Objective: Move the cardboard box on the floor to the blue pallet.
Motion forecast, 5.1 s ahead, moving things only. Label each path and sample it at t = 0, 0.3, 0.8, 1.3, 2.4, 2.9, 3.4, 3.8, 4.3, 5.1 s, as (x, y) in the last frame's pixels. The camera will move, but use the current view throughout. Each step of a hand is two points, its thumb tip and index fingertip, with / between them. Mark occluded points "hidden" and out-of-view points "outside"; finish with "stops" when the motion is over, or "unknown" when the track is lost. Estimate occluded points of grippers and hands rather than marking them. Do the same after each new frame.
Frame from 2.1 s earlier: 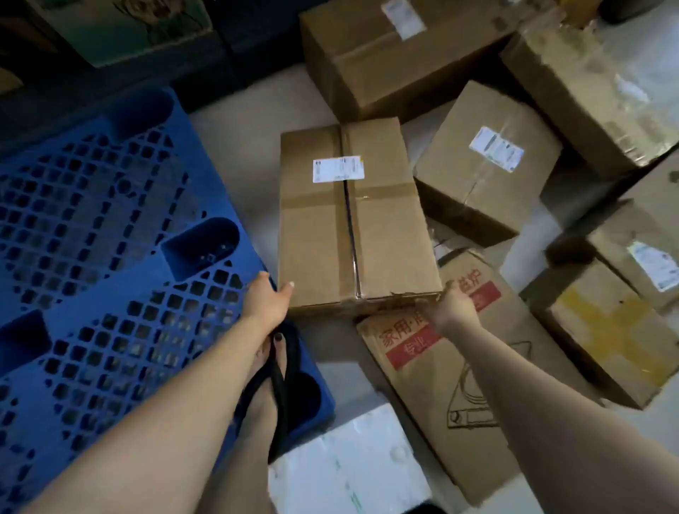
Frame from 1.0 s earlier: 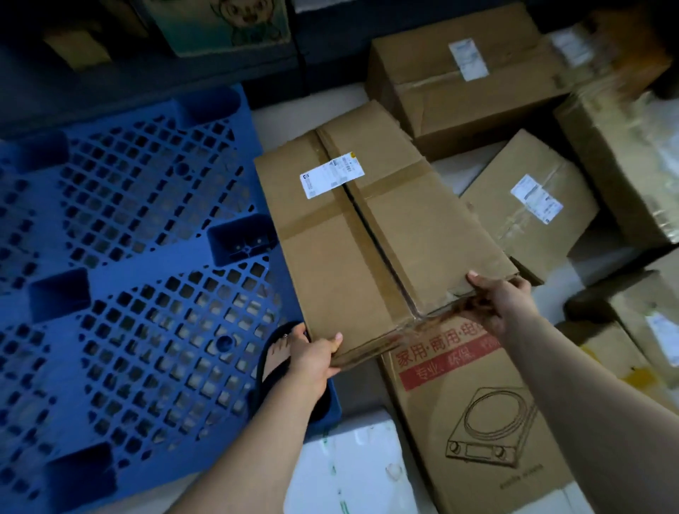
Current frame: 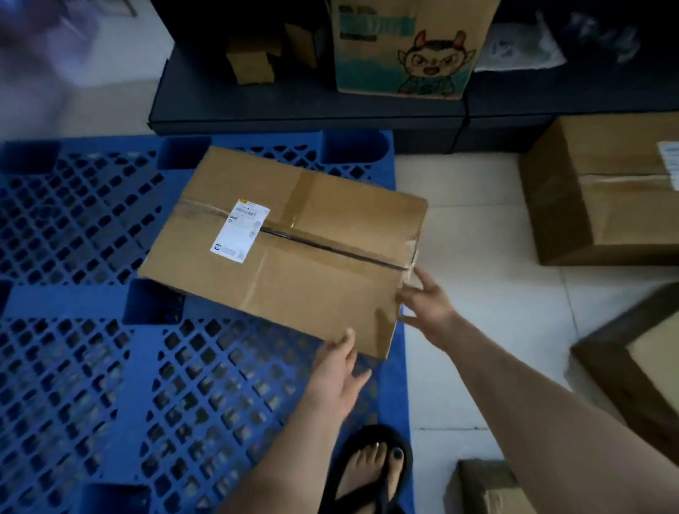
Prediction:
brown box with crossed brown tape and white label: (292, 246) (292, 234) (291, 198) (293, 167) (287, 164) stops
induction cooker box with red print: (496, 493) (496, 493) (496, 493) (496, 493) (496, 493) (496, 493) (496, 493) (496, 493) (513, 496) outside
left hand: (355, 329)/(356, 326) (271, 293)/(259, 312) (279, 255)/(280, 265) (273, 224)/(272, 232) unknown
right hand: (394, 290)/(402, 265) (356, 312)/(355, 339) (383, 250)/(380, 261) (375, 229)/(371, 239) unknown

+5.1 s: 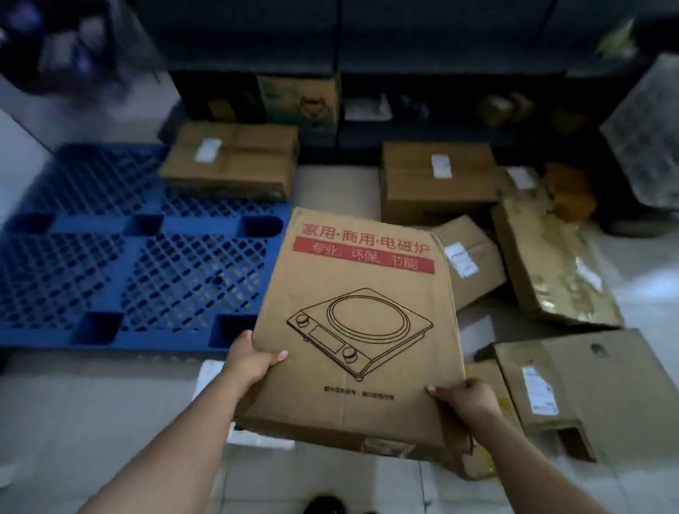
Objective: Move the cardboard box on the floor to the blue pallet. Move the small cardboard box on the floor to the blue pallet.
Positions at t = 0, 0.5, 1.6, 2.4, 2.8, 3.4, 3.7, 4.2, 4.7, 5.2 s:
induction cooker box with red print: (361, 329) (158, 39) (106, 203) (180, 234) stops
left hand: (289, 353)/(267, 341) outside (37, 217)/(31, 219) (123, 252)/(122, 255) (122, 253)/(126, 248) (71, 153)/(82, 162) outside unknown
right hand: (424, 390)/(449, 391) (266, 93)/(325, 100) (132, 226)/(164, 235) (207, 257)/(216, 259) (206, 257)/(210, 258) (112, 199)/(143, 197) outside/(81, 209) unknown

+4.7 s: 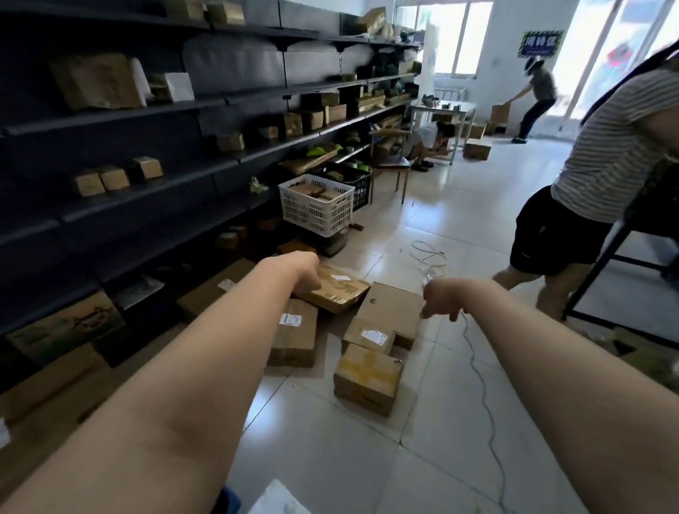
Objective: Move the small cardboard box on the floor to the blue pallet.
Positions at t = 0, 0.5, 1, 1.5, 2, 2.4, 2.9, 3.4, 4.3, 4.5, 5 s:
small box with yellow tape cross: (367, 376) (367, 376) (370, 373) (354, 365) (217, 291) (137, 356) (133, 436) (126, 425) (116, 418) stops
left hand: (319, 285)/(315, 278) (355, 294)/(351, 298) (355, 362)/(341, 357) (336, 355)/(322, 362) (208, 295)/(196, 304) (143, 359)/(147, 366) (148, 426)/(152, 429) (145, 423)/(151, 428) (227, 249)/(226, 254) (293, 261)/(293, 262) (351, 321)/(344, 324)
right hand: (421, 317)/(437, 312) (425, 314)/(427, 311) (386, 360)/(400, 372) (370, 345)/(376, 347) (239, 260)/(241, 260) (145, 310)/(142, 306) (127, 389)/(122, 387) (128, 386)/(121, 377) (267, 249)/(271, 250) (338, 255)/(341, 256) (385, 330)/(392, 334)

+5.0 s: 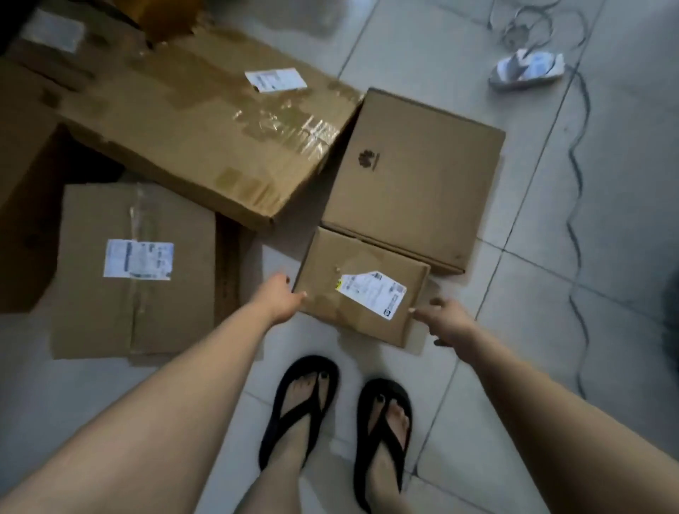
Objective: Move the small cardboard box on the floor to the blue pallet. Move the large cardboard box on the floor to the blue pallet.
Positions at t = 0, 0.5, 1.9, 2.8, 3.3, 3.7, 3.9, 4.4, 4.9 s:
small brown box with torn white label: (363, 286) (367, 305) outside outside outside stops
left hand: (307, 290)/(288, 281) (303, 337)/(291, 316) outside outside outside outside outside outside outside
right hand: (410, 312)/(426, 306) (423, 305)/(425, 291) outside outside outside outside outside outside (21, 117)/(57, 74)

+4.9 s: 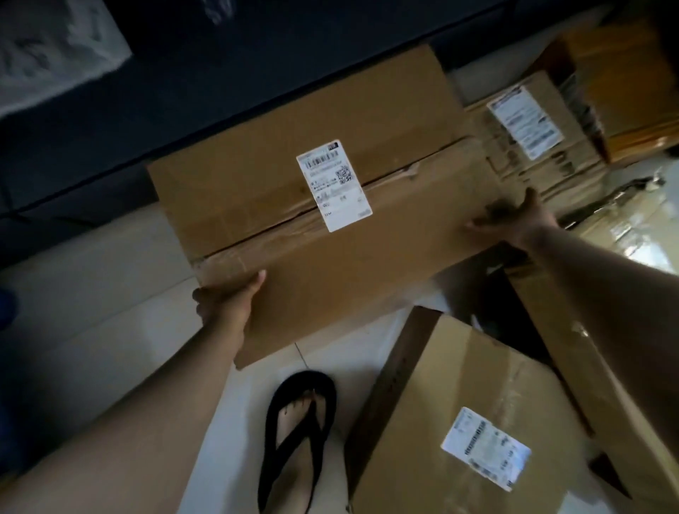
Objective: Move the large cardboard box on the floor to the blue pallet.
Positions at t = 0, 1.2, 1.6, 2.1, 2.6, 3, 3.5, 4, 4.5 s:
large long brown box with QR code and label: (329, 201) outside outside outside outside hidden hidden hidden hidden
right hand: (462, 225)/(512, 192) outside/(249, 498) outside outside outside outside outside outside unknown

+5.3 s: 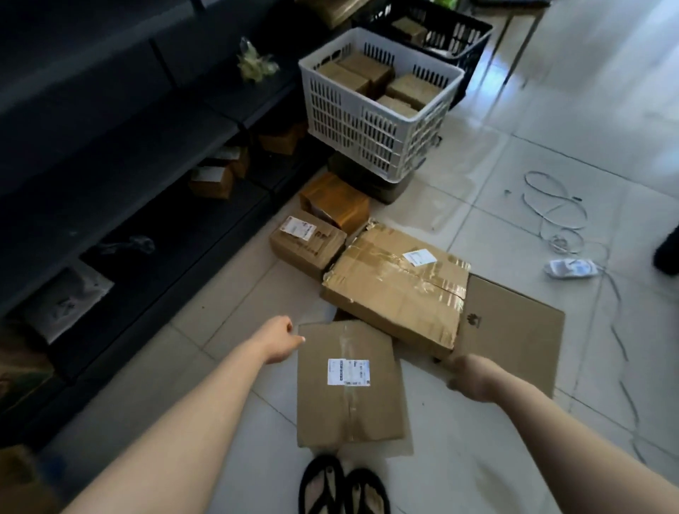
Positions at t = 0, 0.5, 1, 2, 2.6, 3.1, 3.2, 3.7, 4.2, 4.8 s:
wide flat worn box with glossy tape: (398, 284) (398, 284) (398, 284) (401, 292) (526, 319) (526, 348) (517, 346) (475, 348) (475, 348) hidden
square box with clear printed tape and label: (349, 382) (349, 382) (349, 382) (349, 382) (349, 382) (349, 382) (349, 382) (342, 377) (332, 361) outside
left hand: (303, 333)/(290, 328) (339, 336)/(324, 337) (389, 346)/(378, 358) (422, 323)/(409, 331) (496, 354)/(476, 346) (413, 414)/(395, 414) (394, 420)/(377, 422) (325, 418)/(287, 414) (315, 420)/(284, 417) outside
right hand: (447, 380)/(454, 367) (453, 401)/(464, 409) (470, 407)/(482, 414) (470, 371)/(467, 382) (521, 376)/(508, 372) (515, 397)/(502, 405) (510, 411)/(502, 414) (385, 398)/(390, 397) (382, 387)/(382, 369) (168, 471)/(141, 447)

